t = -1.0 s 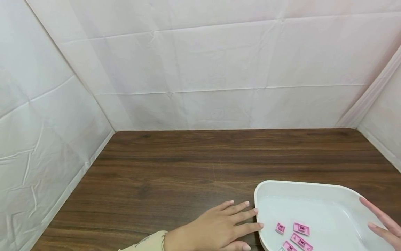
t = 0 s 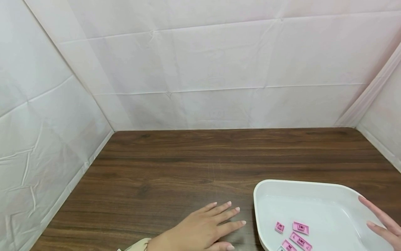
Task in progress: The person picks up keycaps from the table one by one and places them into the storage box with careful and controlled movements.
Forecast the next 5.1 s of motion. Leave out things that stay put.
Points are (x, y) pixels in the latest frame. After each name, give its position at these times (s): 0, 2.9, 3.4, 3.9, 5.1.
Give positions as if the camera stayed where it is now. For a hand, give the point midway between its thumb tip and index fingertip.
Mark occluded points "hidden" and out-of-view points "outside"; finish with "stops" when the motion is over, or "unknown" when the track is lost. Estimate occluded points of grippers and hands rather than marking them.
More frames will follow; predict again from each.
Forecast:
left hand: (239, 229) (176, 221) (163, 222) (148, 224) (131, 248)

